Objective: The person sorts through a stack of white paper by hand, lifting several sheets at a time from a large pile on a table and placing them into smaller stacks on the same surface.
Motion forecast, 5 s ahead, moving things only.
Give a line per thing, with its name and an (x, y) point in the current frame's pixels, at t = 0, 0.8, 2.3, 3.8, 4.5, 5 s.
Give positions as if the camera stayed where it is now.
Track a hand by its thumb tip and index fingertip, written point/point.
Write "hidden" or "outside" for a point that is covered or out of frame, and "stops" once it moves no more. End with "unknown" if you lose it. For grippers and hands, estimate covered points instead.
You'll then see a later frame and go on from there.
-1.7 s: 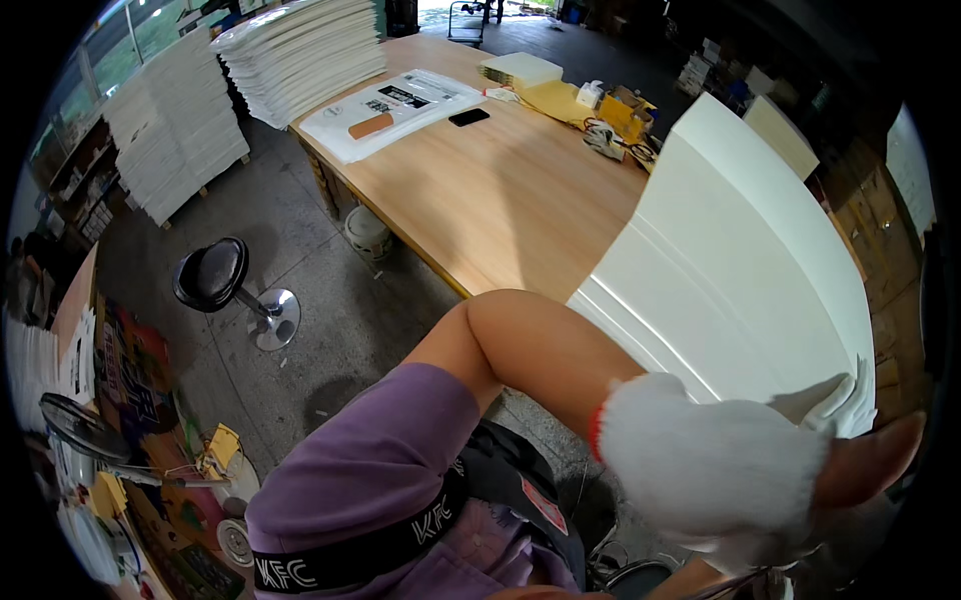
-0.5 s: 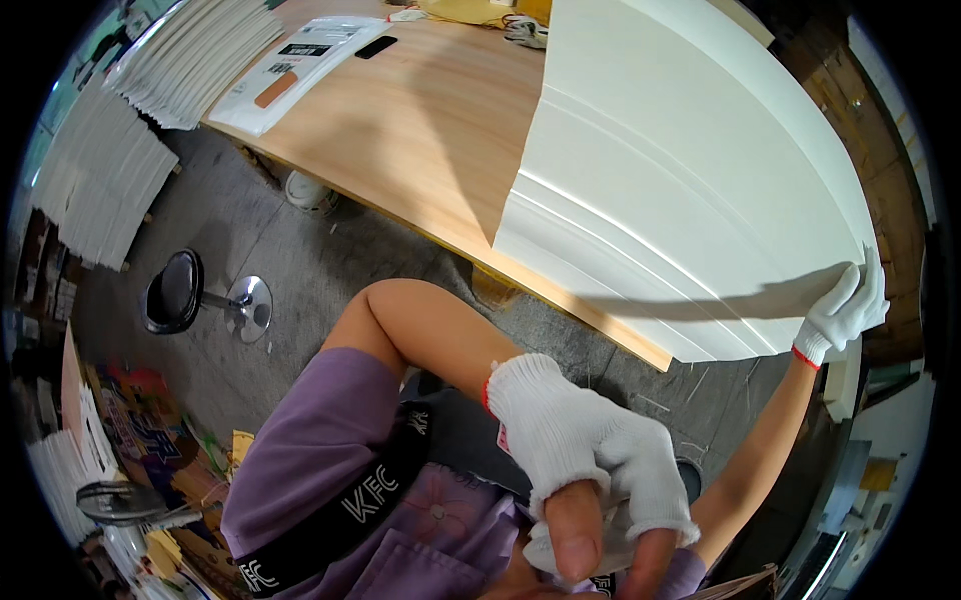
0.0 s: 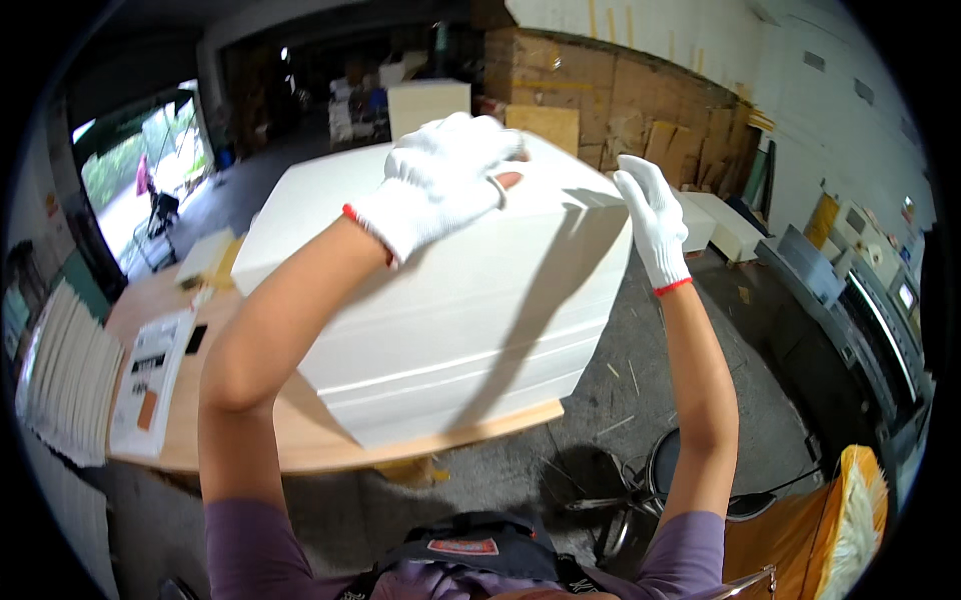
batch of white paper sheets: (375, 180) (422, 171) (433, 166) (434, 167) (415, 179) (420, 171)
left hand: (505, 177)/(509, 160) (540, 194)/(542, 180) (554, 200)/(549, 176) (561, 202)/(559, 185) (543, 201)/(553, 179) (546, 197)/(554, 184)
right hand: (612, 179)/(618, 167) (592, 149)/(600, 164) (612, 149)/(599, 169) (613, 151)/(604, 176) (592, 198)/(614, 221) (599, 155)/(600, 177)

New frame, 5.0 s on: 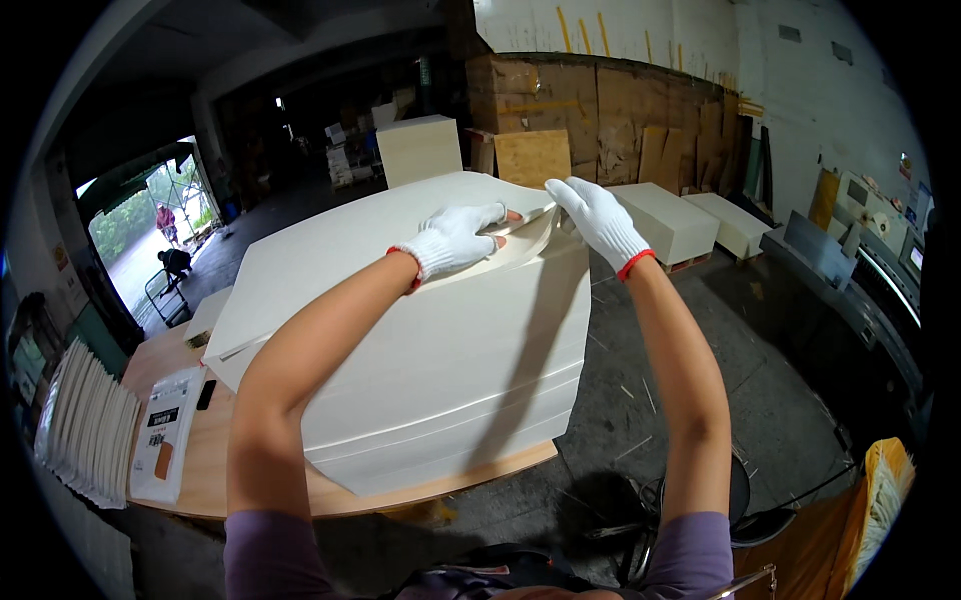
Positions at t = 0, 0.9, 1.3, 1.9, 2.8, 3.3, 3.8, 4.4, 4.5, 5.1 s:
left hand: (500, 240)/(510, 223) (507, 228)/(527, 206) (518, 245)/(524, 226) (506, 225)/(523, 215) (506, 232)/(529, 226) (515, 240)/(531, 231) (524, 252)/(532, 234) (509, 244)/(520, 220) (516, 242)/(517, 227) (518, 249)/(524, 230)
right hand: (550, 185)/(561, 206) (565, 181)/(568, 216) (570, 187)/(569, 213) (567, 186)/(571, 217) (568, 234)/(593, 244) (572, 202)/(576, 235) (572, 207)/(578, 234) (562, 239)/(591, 255) (561, 240)/(589, 253) (571, 194)/(563, 220)

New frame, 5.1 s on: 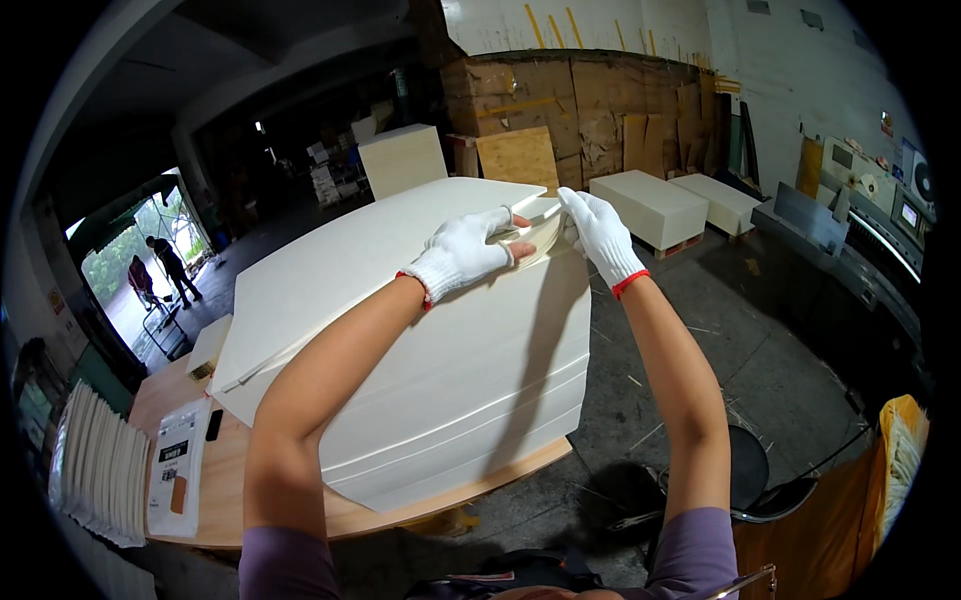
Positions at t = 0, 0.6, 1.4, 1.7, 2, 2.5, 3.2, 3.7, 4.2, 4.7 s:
batch of white paper sheets: (371, 250) (373, 252) (372, 252) (372, 251) (372, 252) (366, 254) (393, 236) (388, 235) (403, 235) (391, 246)
left hand: (516, 249)/(519, 230) (507, 235)/(519, 222) (512, 236)/(530, 227) (521, 246)/(530, 232) (522, 246)/(533, 228) (535, 258)/(548, 236) (573, 232)/(588, 216) (574, 233)/(589, 216) (564, 222)/(575, 205) (494, 346)/(502, 325)
right hand: (563, 189)/(557, 216) (562, 195)/(566, 224) (563, 195)/(568, 226) (562, 197)/(568, 226) (563, 196)/(569, 226) (574, 198)/(567, 204) (608, 186)/(608, 200) (607, 192)/(608, 203) (626, 187)/(615, 172) (483, 227)/(483, 217)

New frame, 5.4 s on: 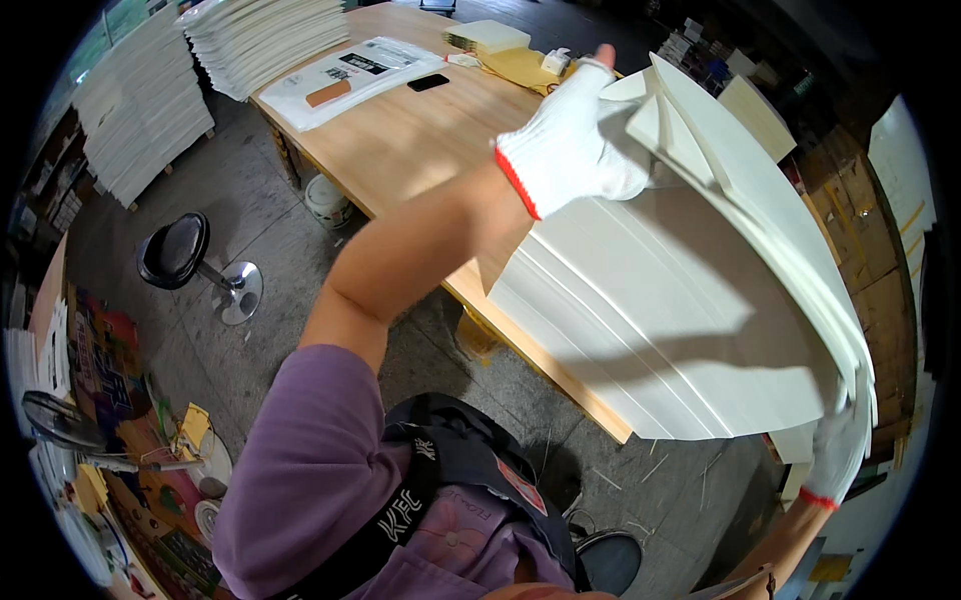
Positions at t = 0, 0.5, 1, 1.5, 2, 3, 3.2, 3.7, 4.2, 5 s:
batch of white paper sheets: (769, 210) (767, 313) (627, 200) (349, 156) (413, 202) (490, 160) stops
batch of white paper sheets: hidden hidden hidden hidden hidden (796, 251) (796, 251) (796, 251) (811, 232) (818, 242)
left hand: (603, 54)/(669, 89) (741, 213)/(722, 220) (418, 124)/(447, 127) (235, 246)/(241, 229) (349, 232)/(354, 228) (723, 158)/(764, 153) (807, 242)/(821, 240) (806, 322)/(803, 302) (823, 331)/(832, 326) (817, 337)/(824, 333)
right hand: (846, 388)/(861, 367) (828, 492)/(835, 471) (835, 395)/(822, 362) (427, 164)/(427, 162) (443, 320)/(440, 309) (730, 430)/(705, 434) (851, 429)/(832, 427) (830, 365)/(823, 392) (864, 358)/(840, 353) (862, 369)/(844, 362)

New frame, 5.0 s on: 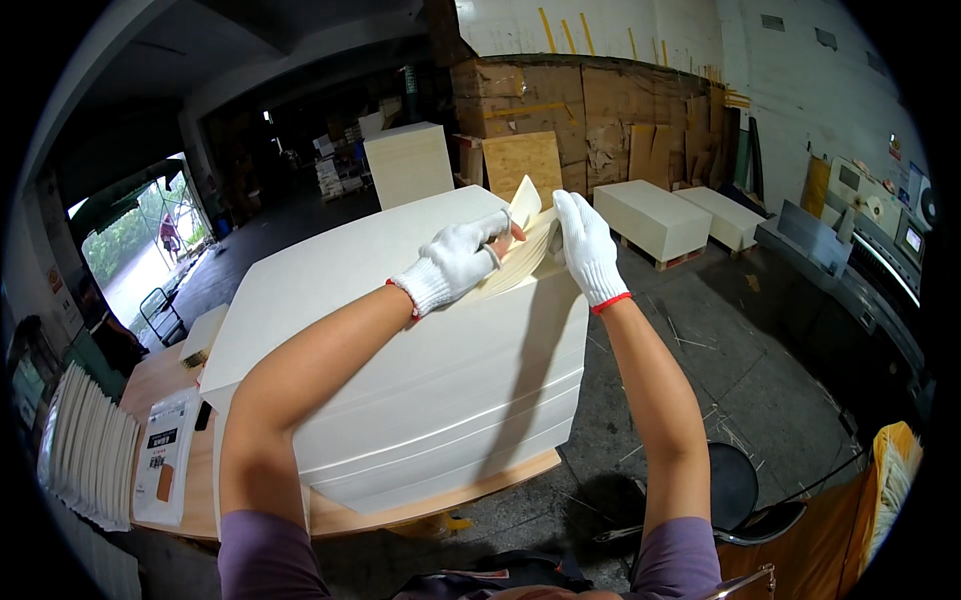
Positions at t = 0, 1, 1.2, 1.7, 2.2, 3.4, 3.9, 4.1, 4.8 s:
left hand: (502, 251)/(509, 235) (509, 257)/(509, 238) (498, 244)/(510, 233) (512, 270)/(523, 239) (505, 254)/(513, 233) (503, 255)/(513, 234) (512, 258)/(519, 244) (515, 263)/(521, 246) (504, 256)/(527, 241)
right hand: (561, 193)/(555, 212) (558, 194)/(559, 221) (555, 195)/(557, 226) (561, 196)/(563, 220) (549, 252)/(581, 260) (557, 207)/(561, 236) (562, 209)/(564, 242) (562, 211)/(564, 243) (566, 203)/(563, 241)

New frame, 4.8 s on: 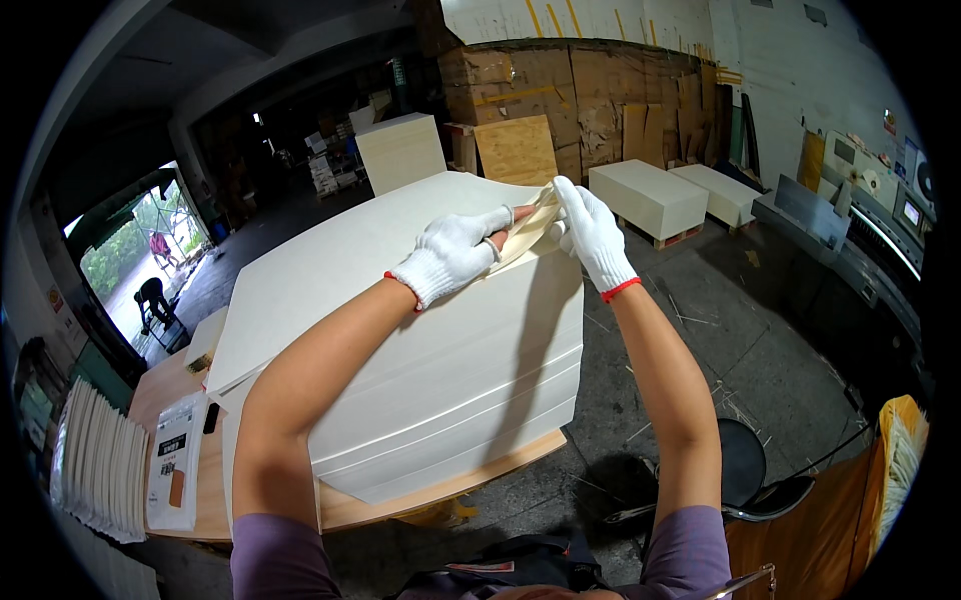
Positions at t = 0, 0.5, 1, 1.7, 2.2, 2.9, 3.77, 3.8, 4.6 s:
left hand: (498, 235)/(521, 220) (507, 257)/(526, 231) (502, 239)/(506, 212) (502, 234)/(508, 220) (508, 245)/(508, 225) (511, 240)/(515, 228) (507, 238)/(519, 227) (508, 240)/(519, 227) (500, 239)/(516, 192)
right hand: (558, 180)/(557, 218) (567, 179)/(558, 209) (538, 240)/(573, 243) (546, 185)/(549, 216) (557, 191)/(560, 214) (557, 191)/(558, 215) (555, 192)/(560, 220) (555, 192)/(561, 220) (532, 192)/(520, 197)

